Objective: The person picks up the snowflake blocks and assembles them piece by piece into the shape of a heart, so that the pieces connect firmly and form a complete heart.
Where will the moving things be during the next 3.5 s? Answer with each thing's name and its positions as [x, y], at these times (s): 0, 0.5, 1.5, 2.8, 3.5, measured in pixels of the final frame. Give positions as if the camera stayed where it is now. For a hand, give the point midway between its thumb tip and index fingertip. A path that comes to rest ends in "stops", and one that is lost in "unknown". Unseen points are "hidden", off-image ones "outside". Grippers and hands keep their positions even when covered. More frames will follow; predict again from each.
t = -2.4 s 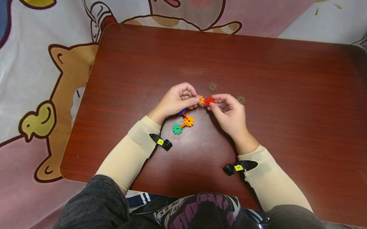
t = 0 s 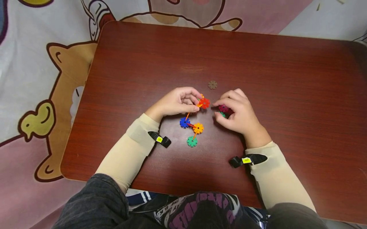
green snowflake block: [222, 115] [222, 115] [216, 110] [207, 112] [208, 112]
right hand: [219, 108] [220, 113] [220, 110] [212, 114] [211, 113]

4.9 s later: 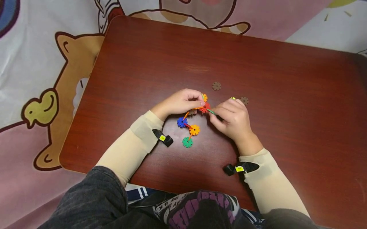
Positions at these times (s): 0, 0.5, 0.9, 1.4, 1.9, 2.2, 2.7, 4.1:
pink snowflake block: hidden hidden hidden hidden hidden [228, 111] [228, 108] [216, 108]
right hand: [215, 111] [214, 109] [213, 111] [212, 111] [211, 113] [220, 106] [228, 108] [222, 105]

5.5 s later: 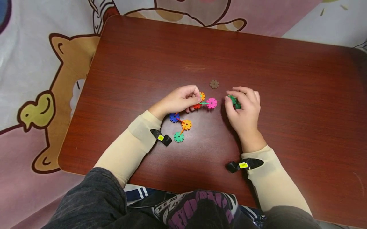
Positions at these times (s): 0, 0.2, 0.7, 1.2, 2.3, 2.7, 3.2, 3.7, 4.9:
green snowflake block: [233, 100] [231, 100] [231, 101] [232, 100] [220, 105] [219, 102] stops
right hand: [231, 93] [232, 95] [231, 97] [231, 96] [223, 103] stops

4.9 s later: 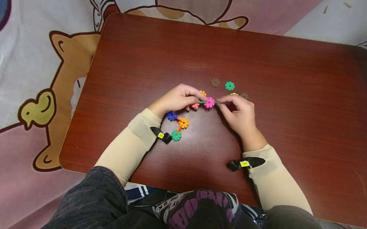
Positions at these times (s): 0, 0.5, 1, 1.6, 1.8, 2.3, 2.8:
left hand: [207, 100] [207, 100] [207, 100] [207, 100] [208, 99] [205, 99] [195, 87]
right hand: [222, 102] [223, 102] [221, 103] [218, 105] [225, 98] [237, 94] [239, 96]

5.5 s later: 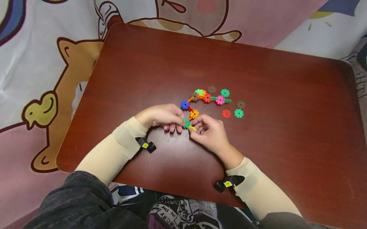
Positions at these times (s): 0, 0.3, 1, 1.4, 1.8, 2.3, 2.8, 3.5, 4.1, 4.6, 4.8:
red snowflake block: [207, 99] [206, 98] [204, 98] [204, 97] [202, 94] [202, 93] [202, 93] [200, 92] [201, 92] [202, 94] [205, 92]
green snowflake block: [213, 99] [212, 98] [211, 97] [210, 96] [209, 93] [209, 93] [209, 92] [207, 91] [207, 92] [209, 94] [211, 91]
pink snowflake block: [220, 100] [219, 99] [217, 98] [217, 97] [215, 94] [215, 94] [215, 93] [213, 91] [213, 92] [215, 94] [218, 91]
green snowflake block: [228, 101] [227, 100] [224, 98] [225, 97] [223, 94] [223, 94] [222, 93] [220, 91] [221, 91] [222, 93] [224, 91]
yellow snowflake block: [192, 128] [192, 128] [192, 128] [190, 124] [191, 125] [190, 123] [191, 123] [191, 122] [190, 125] [190, 125] [190, 121]
red snowflake block: [227, 114] [227, 114] [227, 114] [227, 114] [227, 114] [219, 115] [198, 125] [198, 124] [197, 127] [196, 129] [195, 125]
right hand: [196, 128] [196, 127] [195, 127] [200, 122] [234, 110] [220, 114] [202, 125] [202, 125] [197, 129] [195, 130] [196, 127]

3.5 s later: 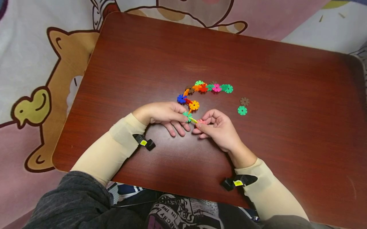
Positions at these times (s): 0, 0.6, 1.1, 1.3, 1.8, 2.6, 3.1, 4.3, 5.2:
chain of linked snowflake blocks: [183, 99] [184, 100] [185, 101] [187, 99] [191, 94] [192, 94] [192, 94] [194, 97] [197, 99]
red snowflake block: [203, 88] [204, 89] [205, 90] [208, 88] [214, 91] [215, 93] [216, 93] [218, 98] [220, 107]
green snowflake block: [210, 87] [210, 88] [212, 90] [215, 87] [221, 91] [223, 94] [222, 94] [225, 100] [227, 110]
pink snowflake block: [217, 88] [217, 88] [219, 91] [222, 88] [228, 93] [229, 96] [229, 96] [231, 102] [233, 113]
green snowflake block: [224, 88] [225, 87] [226, 90] [228, 88] [236, 94] [237, 97] [237, 97] [239, 104] [241, 117]
red snowflake block: [200, 122] [199, 126] [198, 127] [197, 124] [194, 122] [192, 124] [191, 123] [189, 126] [189, 128]
green snowflake block: [242, 111] [242, 111] [242, 111] [242, 111] [240, 111] [238, 112] [219, 119] [196, 131] [193, 132]
right hand: [204, 123] [199, 127] [197, 128] [198, 125] [224, 107] [241, 108] [220, 117] [199, 133] [196, 135]

